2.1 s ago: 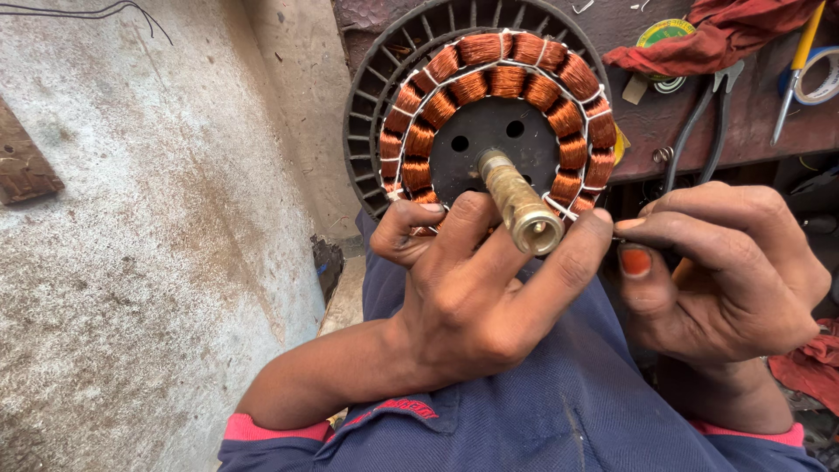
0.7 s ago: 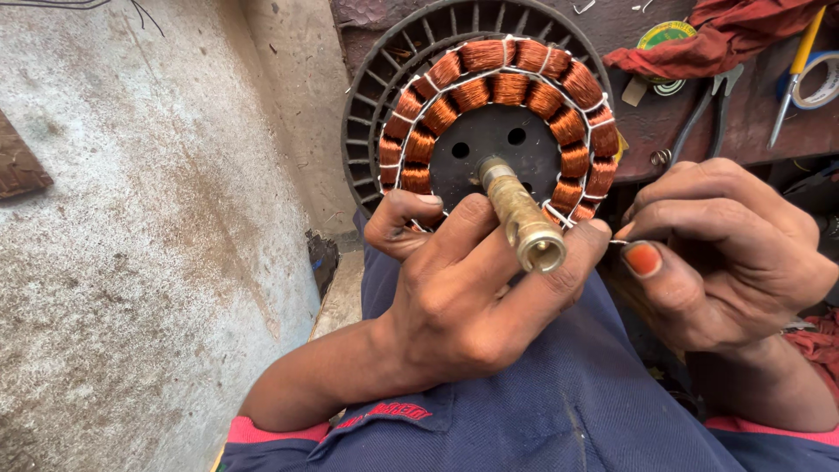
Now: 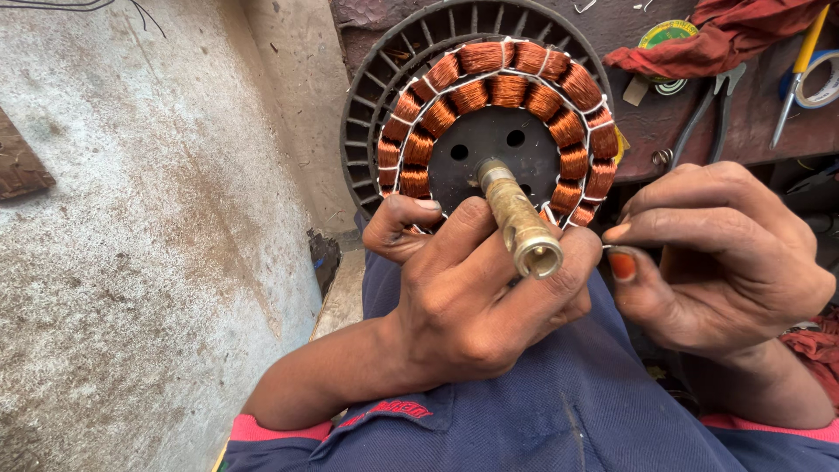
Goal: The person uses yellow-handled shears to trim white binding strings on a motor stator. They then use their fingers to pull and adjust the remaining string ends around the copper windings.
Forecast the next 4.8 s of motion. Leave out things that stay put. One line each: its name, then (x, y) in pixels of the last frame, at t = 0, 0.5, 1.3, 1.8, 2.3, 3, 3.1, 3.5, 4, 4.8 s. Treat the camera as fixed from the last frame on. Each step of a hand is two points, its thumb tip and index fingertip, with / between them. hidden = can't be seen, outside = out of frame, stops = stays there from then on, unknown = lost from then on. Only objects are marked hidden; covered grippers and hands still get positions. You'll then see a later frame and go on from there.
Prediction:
left hand: (564, 256)/(589, 237) (564, 262)/(582, 246) (545, 264)/(578, 239) (557, 252)/(592, 241) (552, 260)/(593, 244) (550, 269)/(569, 265) (546, 271)/(561, 264) (541, 269)/(552, 264) (545, 274)/(552, 268) (553, 282)/(550, 265)
right hand: (607, 244)/(632, 214) (594, 248)/(623, 226) (589, 262)/(616, 231) (611, 261)/(629, 226) (605, 273)/(612, 244) (589, 281)/(599, 254) (590, 278)/(595, 252) (589, 283)/(586, 262) (569, 279)/(576, 252) (571, 280)/(582, 254)

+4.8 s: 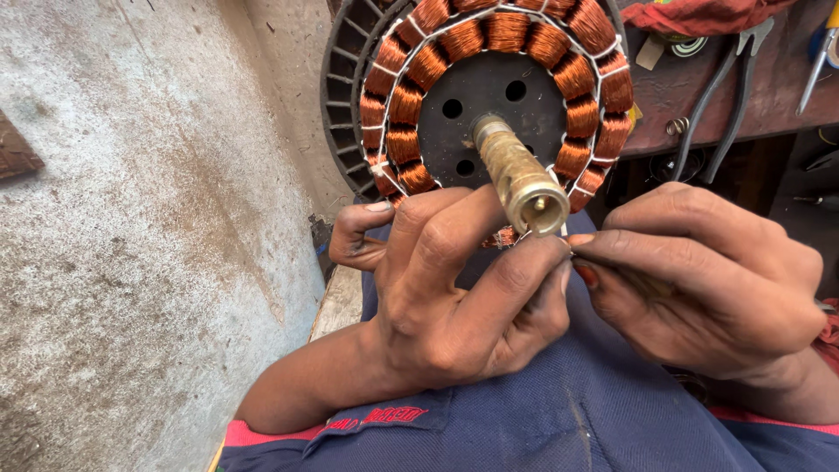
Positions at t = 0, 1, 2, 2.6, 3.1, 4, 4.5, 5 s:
left hand: (557, 251)/(553, 230) (553, 231)/(556, 225) (552, 240)/(555, 242) (549, 235)/(552, 236) (540, 238)/(544, 240) (538, 245)/(543, 241) (540, 261)/(535, 243) (536, 263)/(531, 244)
right hand: (576, 250)/(589, 220) (572, 260)/(590, 221) (573, 264)/(581, 231) (567, 273)/(584, 237) (567, 266)/(572, 229) (561, 267)/(571, 237) (573, 259)/(579, 226) (559, 268)/(573, 231)

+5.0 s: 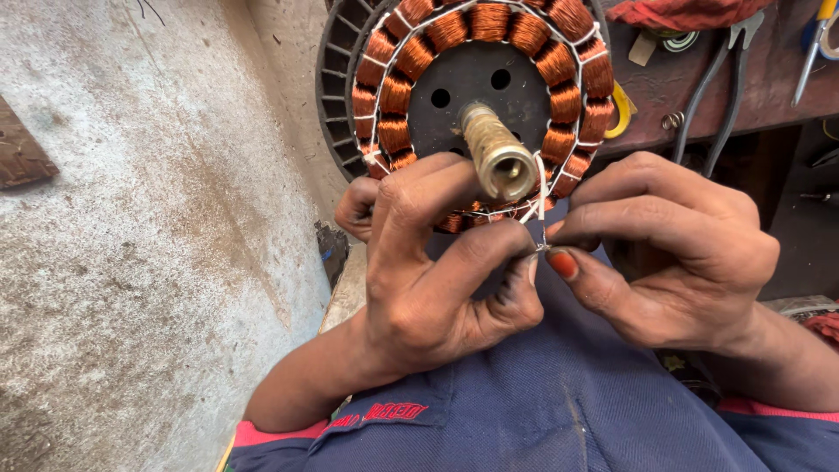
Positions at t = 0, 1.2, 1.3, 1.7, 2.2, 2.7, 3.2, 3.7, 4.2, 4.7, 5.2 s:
black ribbed plastic spool: (340, 64) (338, 47) (338, 49) (339, 47) (339, 47) (337, 48) (339, 46) (338, 41) (335, 51) (321, 72) (333, 67)
left hand: (531, 248)/(524, 227) (566, 222)/(582, 191) (564, 227)/(580, 196) (554, 226)/(567, 204) (552, 218)/(579, 183) (564, 211)/(575, 192) (548, 210)/(563, 189) (553, 241)/(568, 187) (502, 232)/(464, 199) (458, 231)/(421, 200) (507, 259)/(482, 245)
right hand: (554, 253)/(567, 217) (594, 226)/(638, 193) (597, 210)/(629, 181) (633, 205)/(657, 182) (566, 212)/(603, 182) (625, 211)/(669, 171) (630, 187)/(659, 167) (580, 210)/(620, 187) (535, 239)/(565, 205) (570, 231)/(583, 200) (588, 261)/(616, 236)

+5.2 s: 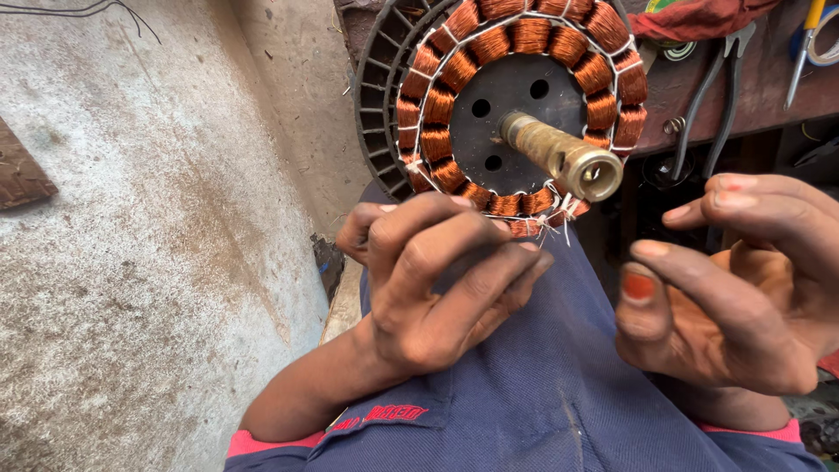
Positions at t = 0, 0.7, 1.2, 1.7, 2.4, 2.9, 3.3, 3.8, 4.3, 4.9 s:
copper-wound motor stator with shaft: (519, 114) (520, 113) (518, 114) (519, 115) (507, 113) (504, 119) (507, 115) (497, 113) (514, 121) (506, 92)
black ribbed plastic spool: (380, 77) (378, 84) (379, 80) (378, 72) (366, 58) (372, 45) (377, 46) (370, 44) (385, 44) outside
left hand: (547, 262)/(527, 248) (547, 259)/(523, 226) (539, 222)/(546, 200) (496, 212)/(494, 178) (526, 246)/(574, 238) (526, 257)/(565, 246) (538, 259)/(577, 248) (411, 178)/(378, 128) (409, 93)/(373, 12) (430, 2)/outside
right hand: (625, 261)/(652, 235) (577, 234)/(604, 220) (558, 216)/(582, 163) (607, 226)/(625, 200) (579, 261)/(609, 251) (570, 271)/(612, 256) (608, 247)/(635, 225) (612, 209)/(639, 184) (644, 112)/(595, 103) (545, 201)/(562, 180)

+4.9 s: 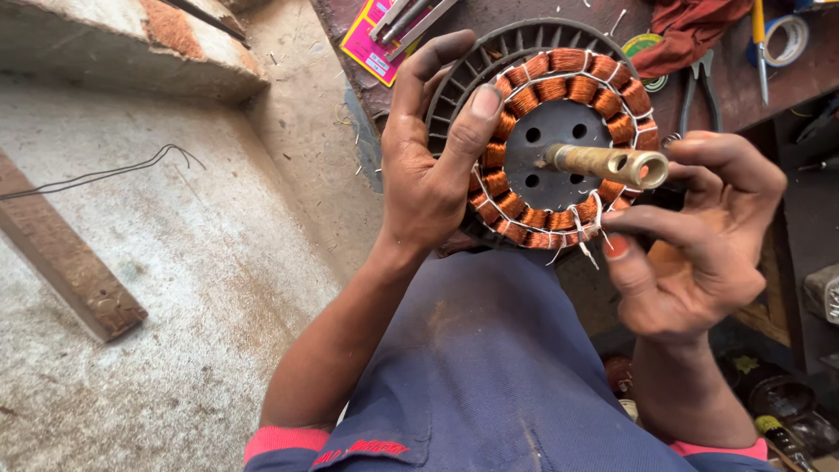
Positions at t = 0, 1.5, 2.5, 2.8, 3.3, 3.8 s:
black ribbed plastic spool: (451, 96) (451, 88) (468, 75) (443, 128) stops
thin black two-strand wire: (102, 174) (102, 174) (102, 174) (102, 174) (160, 223) (291, 316)
left hand: (487, 99)/(464, 54) (481, 105)/(457, 51) (452, 118)/(443, 75) (136, 142)/(98, 175) (115, 214)/(147, 186) (220, 330)/(204, 320)
right hand: (612, 226)/(622, 206) (596, 239)/(608, 219) (666, 283)/(681, 258) (616, 276)/(610, 256) (300, 298)/(288, 271) (341, 205)/(336, 217)

